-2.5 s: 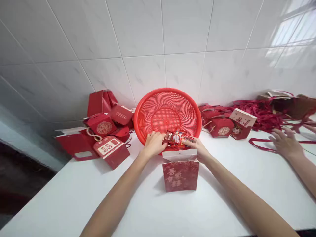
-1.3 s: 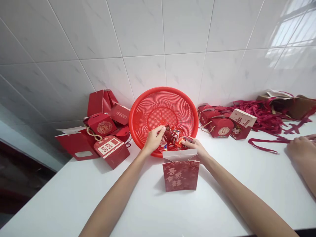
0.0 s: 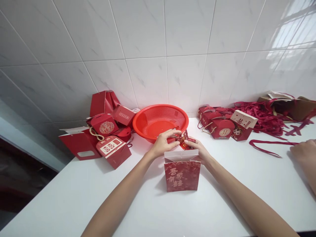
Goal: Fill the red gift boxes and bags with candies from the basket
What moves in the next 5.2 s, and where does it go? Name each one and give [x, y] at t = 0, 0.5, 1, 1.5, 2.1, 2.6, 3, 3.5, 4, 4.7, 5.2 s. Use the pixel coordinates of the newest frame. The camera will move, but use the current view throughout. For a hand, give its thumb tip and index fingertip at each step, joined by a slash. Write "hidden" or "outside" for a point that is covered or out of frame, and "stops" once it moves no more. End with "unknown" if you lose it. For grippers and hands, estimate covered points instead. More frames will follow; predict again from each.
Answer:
dark red candy packet with gold lettering: [182, 137] [184, 139] [187, 140] [197, 148] [199, 148] [201, 149] [201, 148] [201, 148] [201, 145] [202, 143] [199, 133]
small red wrapped candies: [188, 142] [191, 143] [194, 144] [201, 152] [205, 155] [207, 156] [207, 157] [206, 156] [207, 153] [210, 154] [208, 141]
left hand: [180, 142]/[182, 133] [180, 139]/[179, 136] [168, 142]/[171, 142] [161, 150]/[160, 157] [161, 150]/[161, 154] [161, 149]/[160, 154] [161, 149]/[161, 155] [164, 150]/[164, 150] stops

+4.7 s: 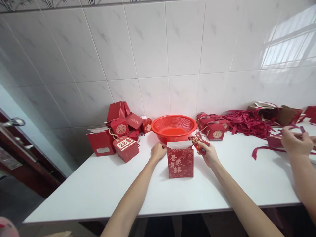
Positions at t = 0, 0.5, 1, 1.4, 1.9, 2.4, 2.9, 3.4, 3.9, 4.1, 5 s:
dark red candy packet with gold lettering: [196, 139] [192, 130] [180, 124] [179, 124] [175, 122] [174, 125] [171, 127] [171, 128] [172, 133] stops
small red wrapped candies: [202, 147] [200, 135] [190, 125] [188, 124] [185, 121] [181, 125] [179, 127] [179, 124] [180, 129] stops
left hand: [165, 149]/[166, 150] [166, 148]/[166, 150] [165, 140]/[162, 148] [169, 132]/[170, 131] [176, 123]/[175, 123] [173, 123]/[172, 124] [171, 122]/[169, 124] [172, 123]/[171, 125] [172, 129]/[171, 131] stops
right hand: [197, 141]/[199, 143] [195, 131]/[199, 133] [183, 124]/[186, 125] [181, 124]/[184, 126] [178, 119]/[180, 122] [177, 116]/[178, 121] [175, 119]/[175, 123] [173, 124]/[175, 125] [173, 130]/[175, 130] stops

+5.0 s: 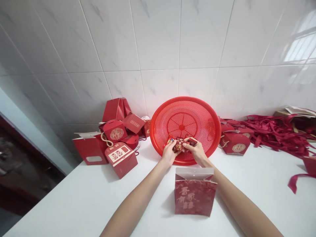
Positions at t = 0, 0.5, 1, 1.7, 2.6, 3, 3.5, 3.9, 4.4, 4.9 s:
red plastic basket: [185, 129] [185, 129] [184, 128] [181, 126] [187, 137] stops
dark red candy packet with gold lettering: [179, 145] [180, 146] [178, 145] [183, 148] [174, 146] [175, 151] [178, 154] [178, 154] [178, 159] [176, 157]
small red wrapped candies: [191, 142] [192, 142] [192, 142] [192, 136] [198, 135] [202, 135] [201, 135] stops
left hand: [178, 139]/[177, 140] [181, 141]/[179, 141] [175, 140]/[175, 139] [186, 139]/[184, 142] [183, 132]/[179, 140] [185, 128]/[184, 139] [189, 133]/[183, 143] [190, 133]/[183, 144] [192, 141]/[184, 151] [190, 141]/[184, 148]
right hand: [183, 144]/[184, 141] [184, 143]/[186, 141] [187, 141]/[187, 136] [185, 136]/[186, 133] [188, 130]/[189, 129] [193, 129]/[195, 132] [196, 129]/[196, 134] [197, 128]/[199, 136] [199, 134]/[203, 141] [196, 132]/[200, 138]

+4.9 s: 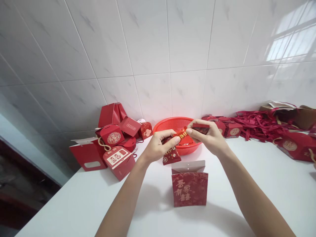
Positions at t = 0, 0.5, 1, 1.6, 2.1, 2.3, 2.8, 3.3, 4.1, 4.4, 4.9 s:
red floral gift bag: [190, 186] [190, 186] [190, 186] [190, 186] [190, 186] [190, 186] [189, 185] [184, 156] stops
dark red candy packet with gold lettering: [171, 153] [176, 155] [176, 158] [168, 158] [183, 144] [183, 141] [199, 144] [192, 136] hidden hidden hidden
small red wrapped candies: [191, 134] [194, 135] [197, 137] [201, 151] [202, 140] [206, 136] [220, 133] [209, 129] [197, 132] [197, 137] hidden
left hand: [181, 138]/[177, 145] [187, 139]/[186, 140] [187, 142]/[188, 143] [174, 140]/[183, 142] [181, 137]/[186, 127] [182, 135]/[183, 122] [182, 167]/[186, 172] [174, 146]/[182, 146] [178, 153]/[183, 140] stops
right hand: [186, 130]/[190, 135] [187, 133]/[192, 139] [189, 137]/[194, 142] [190, 157]/[198, 159] [187, 149]/[188, 147] [189, 142]/[196, 145] [201, 138]/[208, 142] [195, 131]/[198, 134] [186, 133]/[192, 134] [191, 131]/[195, 132] [182, 139]/[183, 140]

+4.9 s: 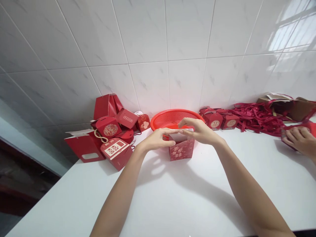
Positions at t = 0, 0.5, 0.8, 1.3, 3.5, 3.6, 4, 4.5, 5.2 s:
red floral gift bag: [181, 147] [182, 148] [182, 148] [181, 150] [240, 128] stops
red gift box with cream label: [117, 153] [117, 153] [117, 153] [117, 153] [117, 153] [121, 155] [135, 165] [164, 149] [171, 170]
right hand: [179, 130]/[180, 130] [185, 133]/[182, 125] [187, 135]/[184, 129] [189, 137]/[187, 140] outside outside outside [177, 166]/[168, 164] [183, 162]/[176, 155]

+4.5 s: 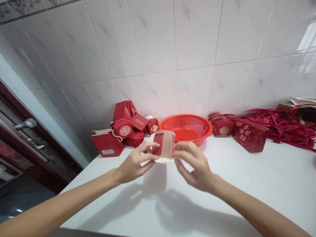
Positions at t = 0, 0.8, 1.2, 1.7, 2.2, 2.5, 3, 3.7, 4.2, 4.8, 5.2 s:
red plastic basket: [186, 130] [186, 130] [186, 130] [186, 130] [186, 130] [183, 129] [183, 128] [182, 128] [182, 127] [174, 127] [174, 128]
red gift box with cream label: [163, 147] [170, 168] [170, 170] [171, 190] stops
red and white wrapped candies: hidden hidden hidden hidden hidden [187, 140] [185, 143] stops
left hand: [154, 158]/[158, 161] [155, 163]/[147, 171] [167, 169]/[166, 150] [201, 170]/[196, 169] [183, 131]/[186, 131] [183, 140]/[179, 141] [186, 149]/[180, 134] [179, 143]/[178, 138] [180, 146]/[178, 136] [178, 147]/[177, 138] [176, 148]/[177, 140]
right hand: [175, 164]/[168, 161] [183, 163]/[178, 156] [182, 163]/[176, 152] [184, 132]/[185, 142] [203, 122]/[200, 122] [208, 120]/[205, 118] [188, 148]/[185, 140] [188, 148]/[185, 139] [188, 147]/[185, 139] [186, 150]/[182, 142] [187, 151]/[183, 143]

